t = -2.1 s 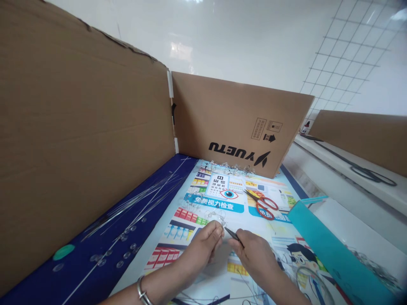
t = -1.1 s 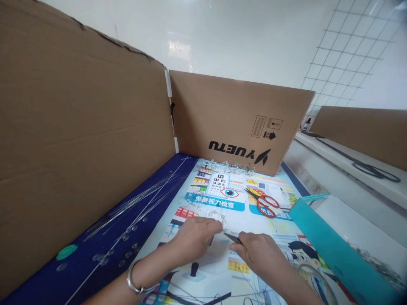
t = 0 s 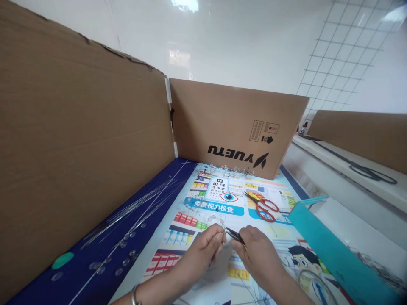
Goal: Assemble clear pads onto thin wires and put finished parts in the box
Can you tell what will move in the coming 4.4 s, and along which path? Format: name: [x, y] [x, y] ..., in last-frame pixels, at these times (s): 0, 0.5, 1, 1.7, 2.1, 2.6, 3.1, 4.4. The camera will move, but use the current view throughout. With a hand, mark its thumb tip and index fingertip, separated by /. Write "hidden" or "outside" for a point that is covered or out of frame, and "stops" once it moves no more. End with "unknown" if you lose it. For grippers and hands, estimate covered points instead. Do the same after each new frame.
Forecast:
yellow-handled pliers: [238, 238] [239, 239] [239, 241] [240, 242] [237, 240] [235, 252] [235, 254] [231, 248]
thin bent wire with clear pads: [225, 230] [226, 232] [226, 235] [227, 238] [219, 247] [211, 239] stops
left hand: [224, 232]/[224, 244] [228, 236]/[222, 247] [226, 237]/[222, 249] [228, 240]/[221, 251] [224, 238]/[223, 251] [213, 223]/[216, 230] [210, 221]/[212, 227] [214, 223]/[213, 228]
right hand: [235, 240]/[241, 244] [233, 242]/[242, 246] [235, 245]/[244, 248] [236, 246]/[245, 249] [235, 241]/[242, 251] [216, 263]/[230, 257] [219, 257]/[230, 258] [236, 249]/[237, 247]

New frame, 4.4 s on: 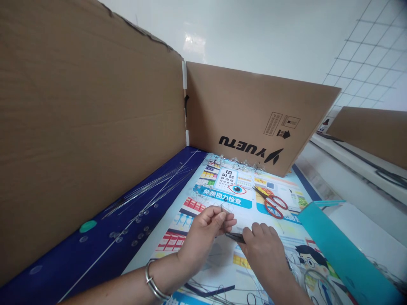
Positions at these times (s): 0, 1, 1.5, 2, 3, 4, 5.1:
thin bent wire with clear pads: [224, 225] [223, 224] [223, 221] [224, 221] [228, 220] [231, 218] [233, 229]
left hand: [228, 212]/[226, 217] [222, 208]/[222, 213] [220, 207]/[220, 210] [220, 207]/[221, 210] [227, 211]/[227, 213] [231, 217]/[228, 222] [232, 219]/[229, 225]
right hand: [244, 240]/[246, 239] [238, 239]/[245, 241] [234, 239]/[242, 246] [232, 239]/[242, 250] [234, 239]/[238, 258] [239, 232]/[243, 247] [245, 237]/[241, 233]

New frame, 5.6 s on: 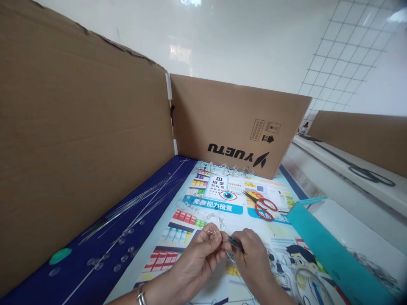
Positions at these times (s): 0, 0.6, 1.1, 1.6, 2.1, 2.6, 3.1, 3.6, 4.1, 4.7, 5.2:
thin bent wire with clear pads: [222, 241] [225, 244] [223, 241] [225, 244] [228, 246] [227, 248] [227, 246] [228, 247] [227, 248] [226, 246] [224, 246]
left hand: [222, 235]/[218, 236] [224, 237]/[220, 240] [222, 233]/[218, 237] [225, 237]/[219, 238] [228, 243]/[223, 242] [229, 242]/[222, 243] [227, 239]/[221, 242] [227, 240]/[221, 242] [226, 241]/[221, 246] [226, 239]/[220, 243] [225, 237]/[220, 242]
right hand: [234, 243]/[232, 241] [234, 246]/[230, 245] [231, 243]/[231, 244] [239, 238]/[238, 243] [239, 237]/[239, 235] [238, 238]/[239, 243] [238, 237]/[240, 241] [238, 236]/[241, 238] [239, 237]/[241, 237] [239, 238]/[241, 243] [238, 238]/[241, 245]

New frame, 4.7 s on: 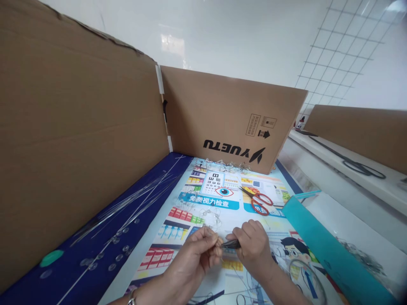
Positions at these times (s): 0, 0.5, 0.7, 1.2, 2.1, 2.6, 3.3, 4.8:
yellow-handled pliers: [234, 244] [234, 243] [234, 239] [235, 240] [259, 211] [251, 217] [245, 225] [243, 226]
thin bent wire with clear pads: [220, 242] [218, 242] [217, 241] [219, 233] [226, 248] [226, 238] [226, 239] [219, 240]
left hand: [220, 236]/[214, 240] [219, 234]/[214, 239] [214, 225]/[211, 232] [215, 229]/[216, 233] [222, 246]/[228, 252] [221, 241]/[226, 234] [224, 244]/[229, 236] [217, 245]/[224, 242]
right hand: [233, 233]/[236, 238] [232, 233]/[236, 240] [234, 231]/[236, 235] [229, 238]/[234, 247] [254, 210]/[250, 211] [244, 215]/[247, 217] [238, 228]/[241, 217] [221, 241]/[219, 246]

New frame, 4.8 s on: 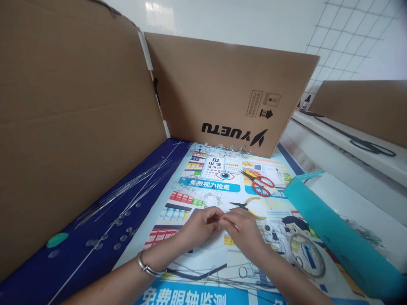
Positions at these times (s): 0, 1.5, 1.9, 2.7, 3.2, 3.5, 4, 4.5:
thin bent wire with clear pads: [221, 219] [218, 221] [218, 222] [216, 227] [223, 230] [222, 231] [223, 226] [225, 223]
left hand: [219, 225]/[226, 222] [218, 227]/[224, 222] [217, 227]/[224, 222] [224, 238]/[220, 226] [222, 243]/[220, 235] [225, 236]/[228, 240] [226, 229]/[222, 231] [226, 229]/[222, 230]
right hand: [222, 220]/[221, 225] [221, 222]/[219, 228] [221, 222]/[220, 230] [220, 226]/[222, 233] [225, 222]/[223, 224] [224, 226]/[226, 230] [225, 223]/[224, 227] [229, 218]/[227, 216]

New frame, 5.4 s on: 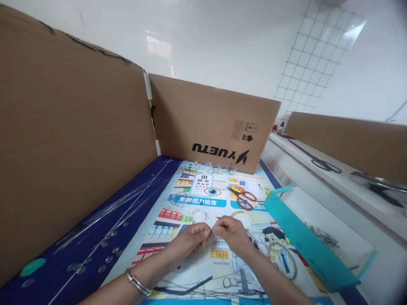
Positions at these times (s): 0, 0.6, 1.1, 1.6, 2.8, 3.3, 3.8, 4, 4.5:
red-handled scissors: [241, 196] [241, 196] [239, 194] [243, 217] [315, 274] [330, 265] [334, 264] [336, 264] [332, 268]
thin bent wire with clear pads: [212, 230] [207, 226] [209, 219] [215, 218] [317, 255] [326, 238] [330, 237] [327, 240] [278, 239]
left hand: [212, 229]/[211, 239] [208, 224]/[208, 231] [205, 220]/[210, 219] [209, 220]/[216, 217] [324, 260]/[320, 262] [328, 245]/[327, 243] [329, 244]/[331, 243] [328, 244]/[326, 244] [278, 234]/[273, 240]
right hand: [216, 228]/[215, 233] [250, 210]/[247, 213] [241, 198]/[241, 191] [238, 217]/[238, 207] [308, 271]/[305, 255] [318, 250]/[316, 248] unknown

